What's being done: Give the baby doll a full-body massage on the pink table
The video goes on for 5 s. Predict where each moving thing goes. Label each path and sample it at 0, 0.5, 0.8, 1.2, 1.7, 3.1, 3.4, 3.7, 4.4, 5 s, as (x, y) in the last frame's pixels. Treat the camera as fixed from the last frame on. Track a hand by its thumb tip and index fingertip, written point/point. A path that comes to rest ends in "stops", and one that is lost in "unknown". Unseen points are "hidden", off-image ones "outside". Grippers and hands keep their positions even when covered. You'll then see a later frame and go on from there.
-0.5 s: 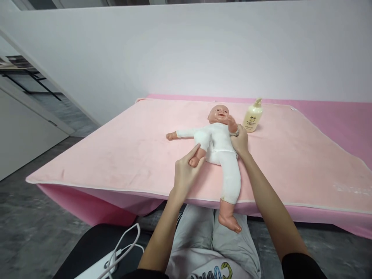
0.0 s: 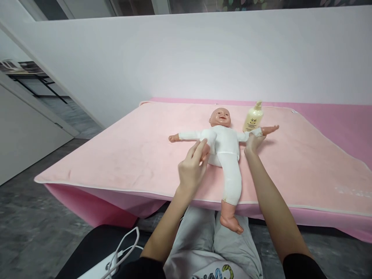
left hand: (206, 155)/(205, 143) (218, 156)/(218, 149) (218, 155)/(217, 149) (218, 155)/(217, 148) (218, 155)/(218, 148) (191, 186)/(182, 178) (205, 144)/(203, 139) (203, 198)/(198, 189) (211, 171)/(209, 163) (198, 152)/(195, 144)

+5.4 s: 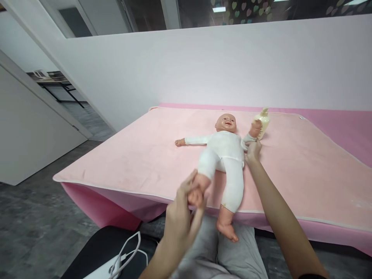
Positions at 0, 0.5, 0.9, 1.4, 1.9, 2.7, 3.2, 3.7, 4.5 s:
left hand: (203, 194)/(197, 179) (211, 153)/(211, 143) (204, 208)/(205, 195) (209, 151)/(205, 144) (203, 195)/(201, 186) (204, 134)/(208, 138) (200, 133)/(196, 131) (211, 140)/(211, 127) (219, 138)/(216, 126)
right hand: (247, 141)/(248, 137) (237, 145)/(230, 133) (251, 142)/(263, 134) (241, 143)/(237, 130) (238, 141)/(251, 135) (240, 143)/(246, 138) (241, 146)/(245, 139) (251, 180)/(257, 169) (241, 149)/(241, 145)

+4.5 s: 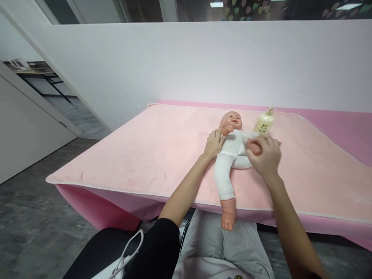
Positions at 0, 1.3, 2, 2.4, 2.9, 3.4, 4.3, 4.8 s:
left hand: (225, 137)/(222, 125) (218, 131)/(214, 123) (219, 133)/(216, 123) (227, 137)/(226, 128) (213, 130)/(208, 124) (226, 135)/(224, 125) (215, 134)/(212, 124) unknown
right hand: (250, 149)/(250, 145) (263, 199)/(270, 192) (251, 178)/(252, 173) (251, 148)/(252, 143) (265, 193)/(265, 186) (247, 152)/(248, 146) (264, 201)/(268, 197) (289, 197)/(285, 192)

